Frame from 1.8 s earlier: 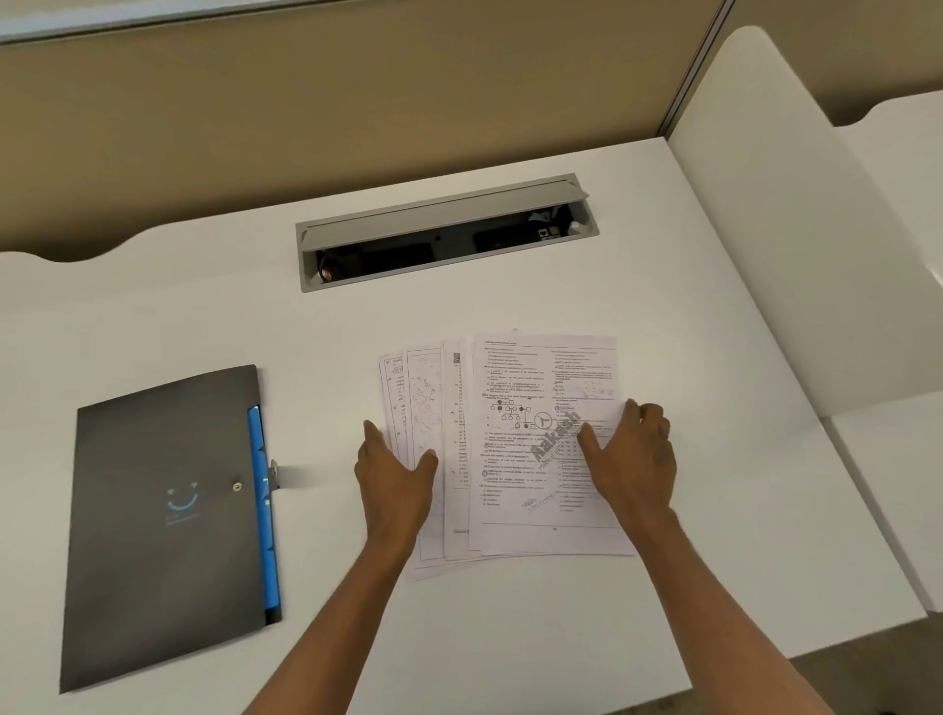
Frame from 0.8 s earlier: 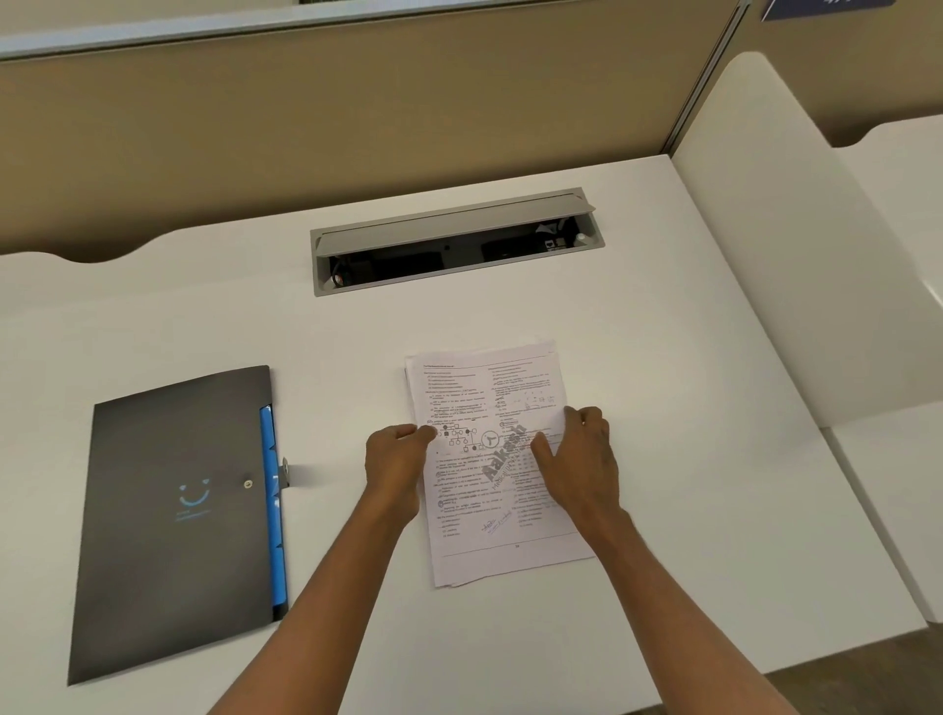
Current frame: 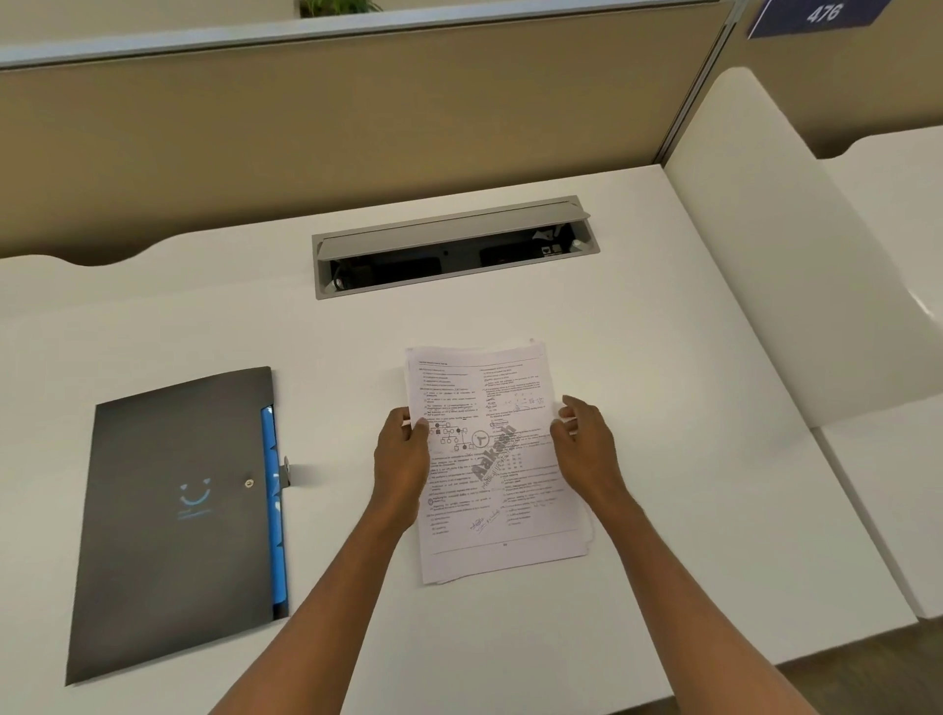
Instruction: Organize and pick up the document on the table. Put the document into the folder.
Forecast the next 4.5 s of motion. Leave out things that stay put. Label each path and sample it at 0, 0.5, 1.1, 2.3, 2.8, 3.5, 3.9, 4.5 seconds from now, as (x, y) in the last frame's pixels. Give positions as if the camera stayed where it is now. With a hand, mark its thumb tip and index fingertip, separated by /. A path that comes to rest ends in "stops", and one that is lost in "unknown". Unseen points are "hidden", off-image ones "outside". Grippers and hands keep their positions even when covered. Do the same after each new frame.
stack of printed papers: (492, 460) (484, 449) (488, 376) (462, 377) (457, 376) (499, 402) (495, 408) (504, 402)
left hand: (421, 423)/(432, 419) (422, 407)/(431, 386) (449, 381)/(448, 349) (441, 402)/(430, 378) (448, 407)/(427, 386) (394, 410)/(403, 389) (424, 406)/(428, 382) (440, 423)/(428, 390)
right hand: (559, 424)/(566, 400) (545, 413)/(546, 393) (528, 395)/(534, 365) (551, 427)/(520, 400) (498, 440)/(512, 404) (563, 438)/(563, 402) (569, 420)/(569, 397) (564, 430)/(580, 402)

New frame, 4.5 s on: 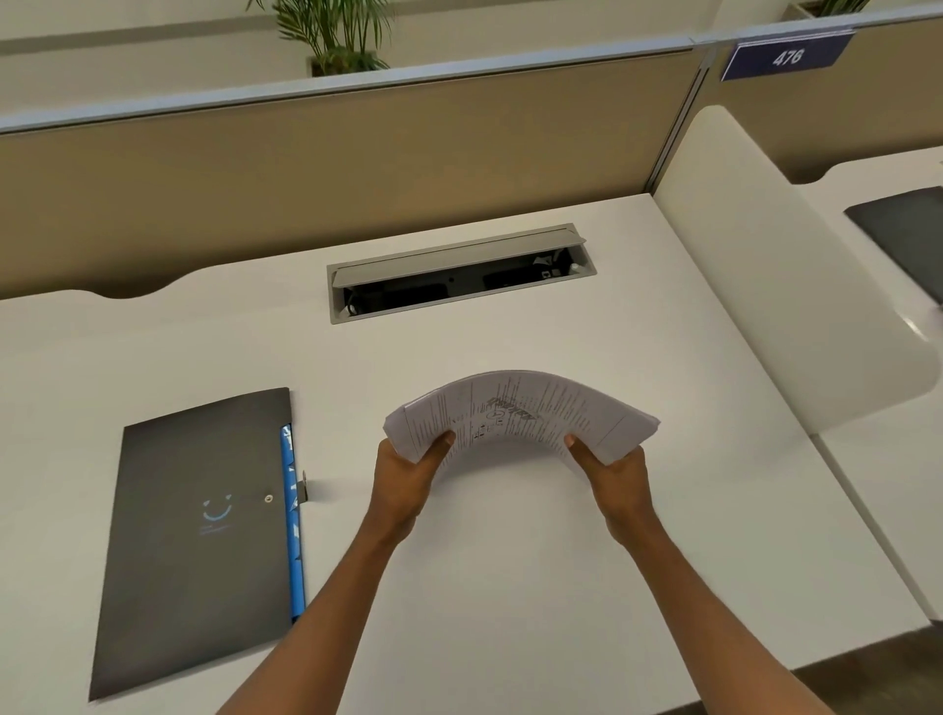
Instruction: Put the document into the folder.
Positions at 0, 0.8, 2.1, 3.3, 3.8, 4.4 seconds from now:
stack of printed papers: (511, 411) (514, 436) (336, 517) (375, 500) (351, 462) (373, 428)
black folder with blue dividers: (200, 531) (200, 531) (200, 531) (190, 532) (167, 542) (230, 513)
left hand: (452, 433)/(440, 401) (445, 439)/(451, 416) (259, 547)/(277, 531) (275, 521)/(229, 507) (202, 507)/(204, 483) (198, 482)/(204, 448)
right hand: (570, 437)/(583, 409) (597, 415)/(638, 376) (396, 498)/(395, 475) (423, 485)/(417, 475) (407, 442)/(399, 429) (432, 387)/(426, 381)

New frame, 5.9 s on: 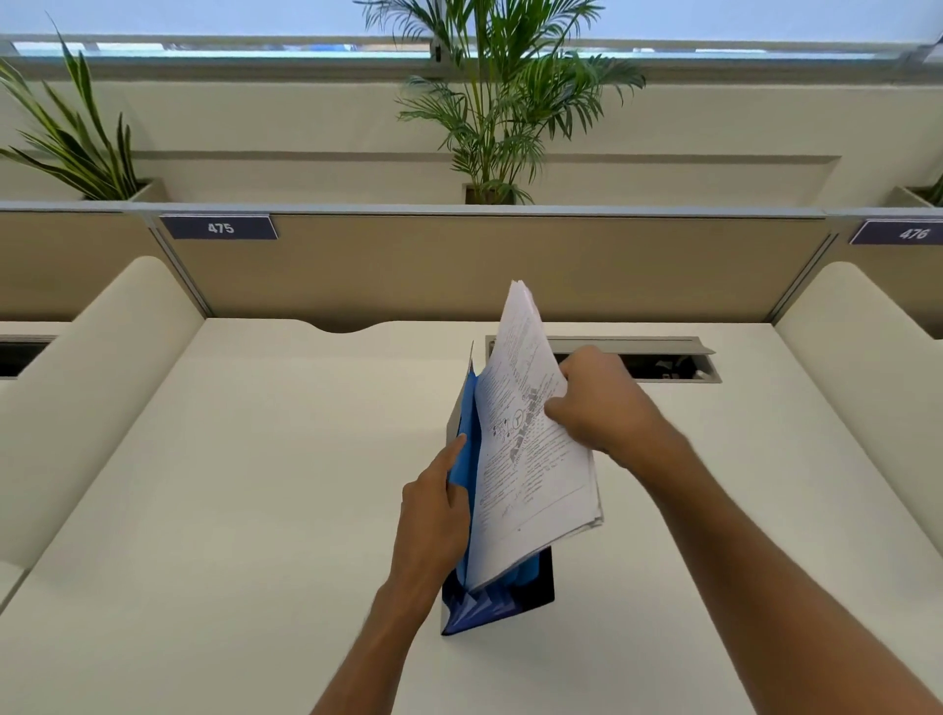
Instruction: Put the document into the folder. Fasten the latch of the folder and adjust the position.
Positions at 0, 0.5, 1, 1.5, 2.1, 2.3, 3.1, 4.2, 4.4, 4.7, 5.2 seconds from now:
stack of printed papers: (528, 439) (482, 472) (479, 480) (481, 478) (484, 481) (484, 481) hidden hidden hidden hidden hidden
black folder with blue dividers: (483, 509) (498, 493) (491, 489) (491, 487) (488, 488) (492, 490) (532, 489) (543, 523) (538, 522) stops
left hand: (448, 483)/(457, 432) (464, 466)/(468, 432) (444, 481)/(456, 432) (454, 471)/(460, 434) (449, 472)/(449, 420) (458, 477)/(447, 428) (558, 491)/(537, 459) (572, 570)/(554, 502) stops
right hand: (552, 403)/(560, 406) (485, 431)/(483, 423) (478, 465)/(475, 449) (484, 455)/(480, 439) (481, 423)/(532, 370) (483, 453)/(513, 428) (600, 448)/(583, 466) (614, 516)/(611, 509) (595, 523)/(591, 513) (592, 523)/(587, 519) (577, 578)/(584, 542)

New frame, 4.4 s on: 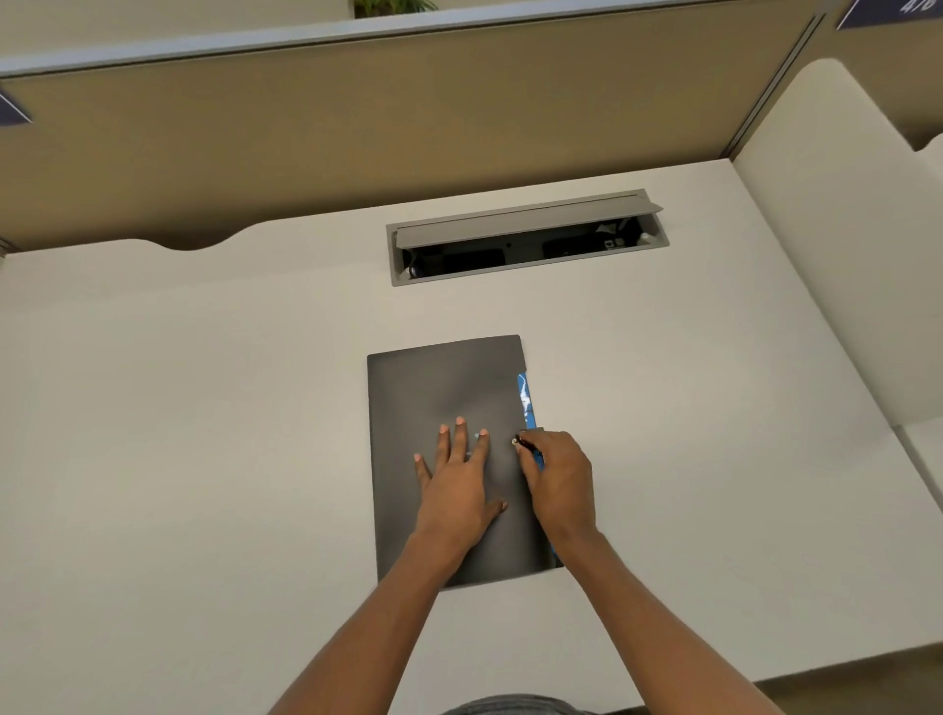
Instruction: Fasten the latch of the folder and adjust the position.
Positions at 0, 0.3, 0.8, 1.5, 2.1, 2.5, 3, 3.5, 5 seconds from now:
black folder with blue dividers: (458, 458) (456, 460) (458, 459) (458, 463) (456, 472) (458, 467) (442, 460) (343, 408) (293, 298)
left hand: (502, 495)/(481, 425) (503, 496)/(480, 425) (505, 496)/(480, 426) (502, 492)/(477, 432) (423, 477)/(384, 437) (404, 481)/(358, 477) (398, 479)/(365, 468) (295, 428)/(263, 419) (264, 348)/(233, 325)
right hand: (524, 444)/(520, 432) (522, 444)/(518, 438) (512, 497)/(517, 459) (514, 473)/(513, 441) (493, 461)/(527, 415) (496, 469)/(542, 445) (478, 476)/(524, 442) (376, 413)/(418, 377) (320, 325)/(344, 299)

